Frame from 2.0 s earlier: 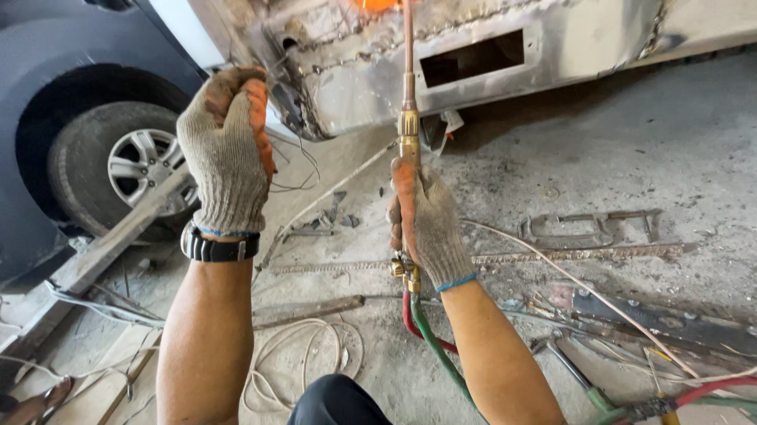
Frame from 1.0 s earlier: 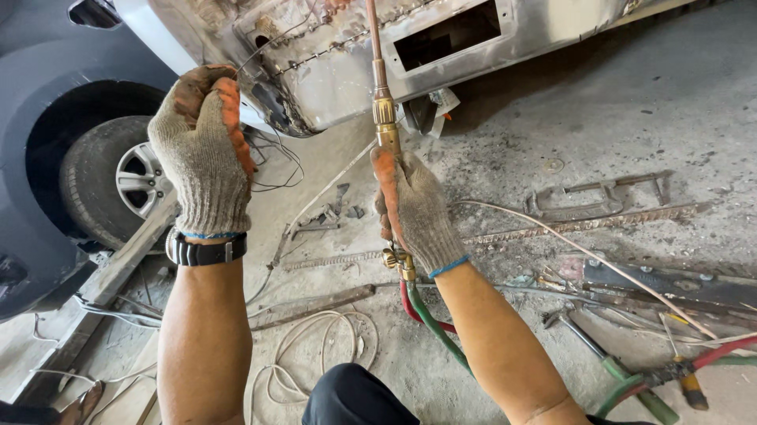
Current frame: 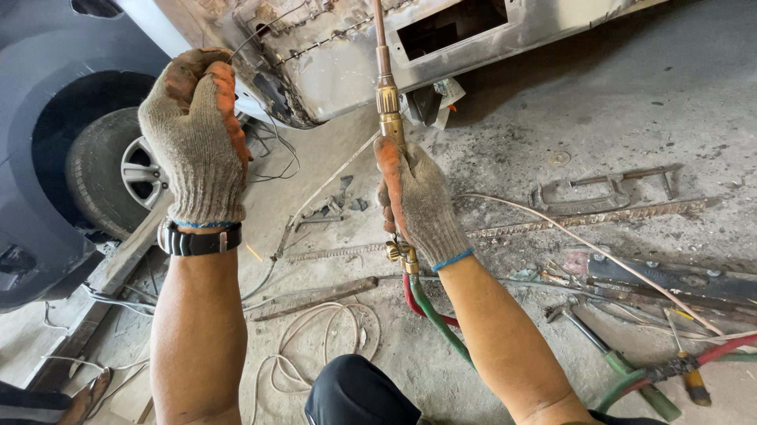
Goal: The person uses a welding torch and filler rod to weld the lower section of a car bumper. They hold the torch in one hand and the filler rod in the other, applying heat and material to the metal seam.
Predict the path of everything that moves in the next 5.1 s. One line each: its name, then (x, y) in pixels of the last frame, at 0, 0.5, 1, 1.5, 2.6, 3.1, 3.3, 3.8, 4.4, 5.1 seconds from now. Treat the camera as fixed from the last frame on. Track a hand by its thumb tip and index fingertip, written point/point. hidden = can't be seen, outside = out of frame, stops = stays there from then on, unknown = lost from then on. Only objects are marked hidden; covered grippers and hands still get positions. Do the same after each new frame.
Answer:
thin metal filler rod: (266, 26) (267, 24) (263, 25) (265, 20) (255, 21) (253, 20) stops
left hand: (212, 72)/(220, 54) (214, 65)/(221, 51) (214, 64)/(220, 49) (214, 60)/(222, 48) (208, 56)/(220, 42) (206, 58)/(219, 42) (205, 58)/(218, 42) (205, 55)/(216, 37) (205, 49)/(213, 32) (206, 49)/(210, 28)

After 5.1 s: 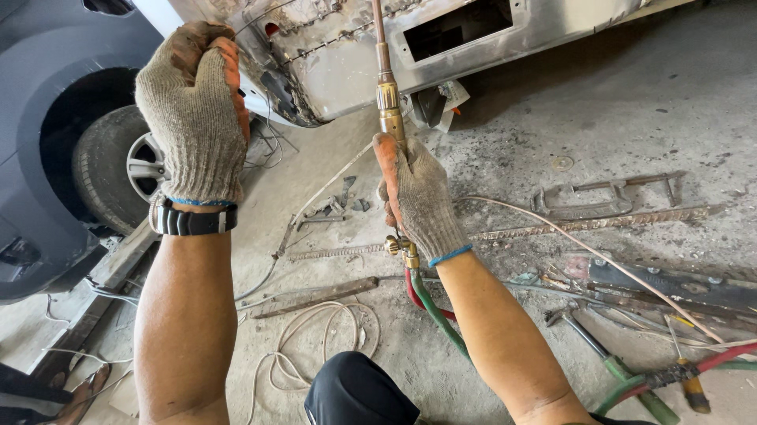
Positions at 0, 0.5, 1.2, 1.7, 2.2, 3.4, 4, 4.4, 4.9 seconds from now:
brass gas welding torch: (390, 113) (390, 116) (387, 115) (387, 116) (381, 116) (379, 117) (375, 118) stops
thin metal filler rod: (260, 14) (259, 16) (256, 18) (257, 18) (256, 19) (255, 20) (244, 21) (248, 22) (254, 23)
left hand: (216, 42)/(221, 22) (218, 42)/(223, 26) (214, 44)/(224, 30) (215, 48)/(224, 28) (218, 45)/(228, 29) (220, 45)/(227, 27) (215, 45)/(227, 25) (218, 47)/(227, 32) (223, 48)/(233, 32)
right hand: (375, 136)/(383, 163) (376, 136)/(386, 165) (374, 138)/(380, 157) (373, 135)/(382, 163) (372, 134)/(381, 161) (373, 136)/(383, 162) (373, 136)/(383, 159) (374, 134)/(381, 137) (374, 133)/(382, 149)

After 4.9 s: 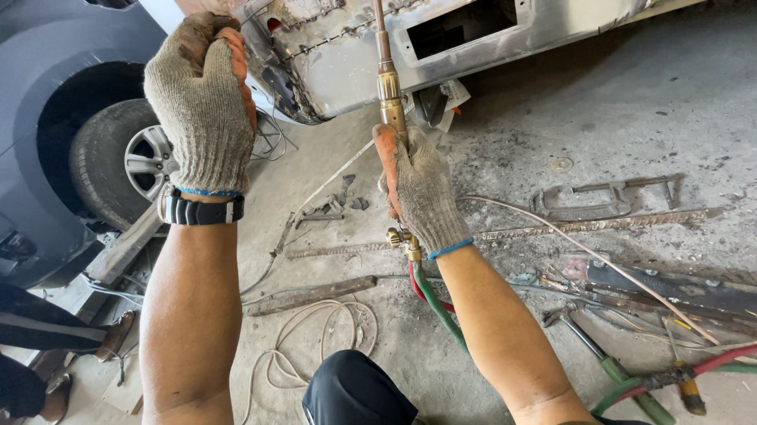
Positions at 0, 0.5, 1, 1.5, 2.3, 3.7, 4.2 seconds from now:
brass gas welding torch: (392, 106) (418, 95) (470, 261) (476, 374) (445, 294) outside outside
left hand: (223, 36)/(234, 20) (193, 58)/(199, 37) (485, 278)/(508, 266) (514, 295)/(523, 274) (485, 246)/(501, 268) (527, 343)/(520, 325) (458, 333)/(456, 314)
right hand: (375, 128)/(382, 145) (390, 129)/(399, 157) (539, 320)/(545, 324) (539, 369)/(578, 342) (546, 340)/(575, 331) outside (623, 380)/(658, 397)

